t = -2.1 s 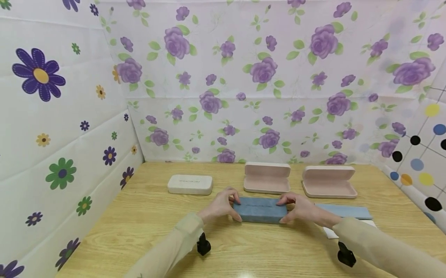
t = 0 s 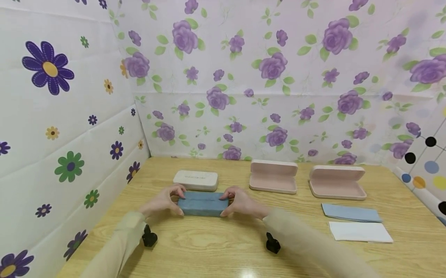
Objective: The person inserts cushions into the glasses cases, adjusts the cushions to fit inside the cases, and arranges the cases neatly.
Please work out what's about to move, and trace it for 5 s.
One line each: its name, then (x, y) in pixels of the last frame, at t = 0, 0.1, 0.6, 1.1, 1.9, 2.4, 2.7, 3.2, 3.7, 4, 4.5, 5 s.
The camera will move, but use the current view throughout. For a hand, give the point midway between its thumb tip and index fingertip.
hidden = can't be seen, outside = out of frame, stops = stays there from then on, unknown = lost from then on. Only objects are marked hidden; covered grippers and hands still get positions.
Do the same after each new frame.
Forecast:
blue glasses case: (203, 204) (200, 204) (189, 203) stops
left hand: (182, 204) (179, 203) (169, 201) (168, 201) (165, 180) (201, 171) (225, 174) (273, 190) (310, 197) (317, 200) (320, 203) (321, 205)
right hand: (218, 205) (215, 205) (204, 205) (203, 205) (228, 187) (266, 177) (297, 176) (337, 186) (357, 198) (364, 202) (367, 208) (365, 209)

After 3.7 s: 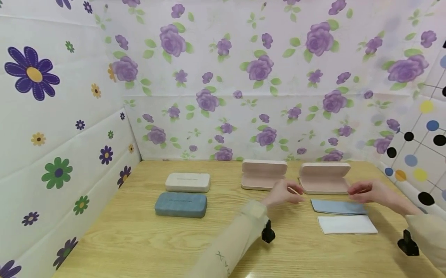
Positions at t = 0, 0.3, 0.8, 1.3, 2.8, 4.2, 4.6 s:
light blue folded cloth: (339, 207) (339, 207) (341, 205) (340, 205) (311, 188) (265, 179) (264, 181)
left hand: (299, 194) (306, 196) (309, 200) (310, 201) (285, 183) (244, 175) (243, 177)
right hand: (344, 193) (350, 196) (352, 202) (352, 203) (324, 187) (279, 177) (278, 179)

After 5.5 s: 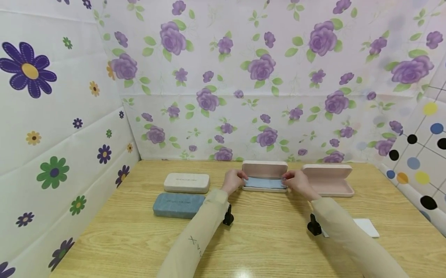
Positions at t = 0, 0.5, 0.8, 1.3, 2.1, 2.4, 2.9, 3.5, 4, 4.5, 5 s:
left hand: (243, 180) (242, 170) (243, 163) (245, 161) (246, 162) (245, 163) (245, 166) stops
right hand: (278, 178) (280, 172) (281, 166) (278, 164) (278, 163) (278, 164) (278, 165) (278, 166) (278, 166) (277, 168) (279, 172)

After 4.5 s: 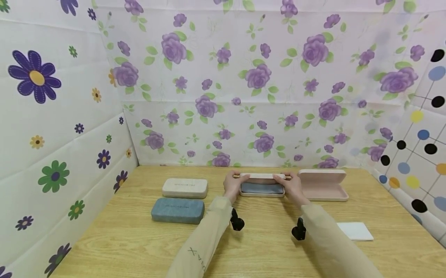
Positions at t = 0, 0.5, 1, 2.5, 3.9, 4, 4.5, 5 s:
white glasses case with pink lining: (263, 184) (263, 185) (263, 186) (262, 186) (261, 186) (259, 186) (254, 187) (252, 188)
left hand: (243, 174) (243, 174) (242, 175) (242, 177) (241, 182) (240, 182) (234, 183) (233, 184)
right hand: (274, 173) (276, 176) (276, 177) (276, 180) (273, 185) (273, 184) (266, 184) (266, 185)

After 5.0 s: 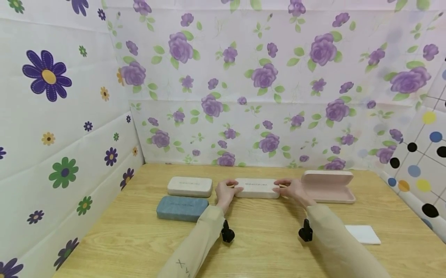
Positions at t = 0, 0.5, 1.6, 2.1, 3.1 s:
left hand: (238, 184) (236, 185) (241, 172) (276, 185) (313, 215)
right hand: (271, 185) (270, 186) (291, 181) (319, 196) (351, 223)

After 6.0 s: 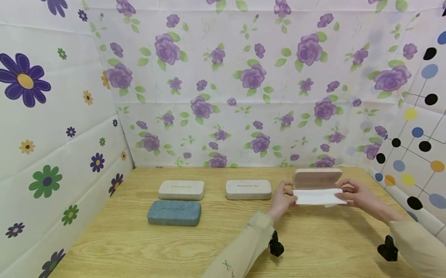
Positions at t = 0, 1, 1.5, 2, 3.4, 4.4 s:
right hand: (331, 190) (331, 186) (330, 183) (328, 184) (332, 184) (332, 180)

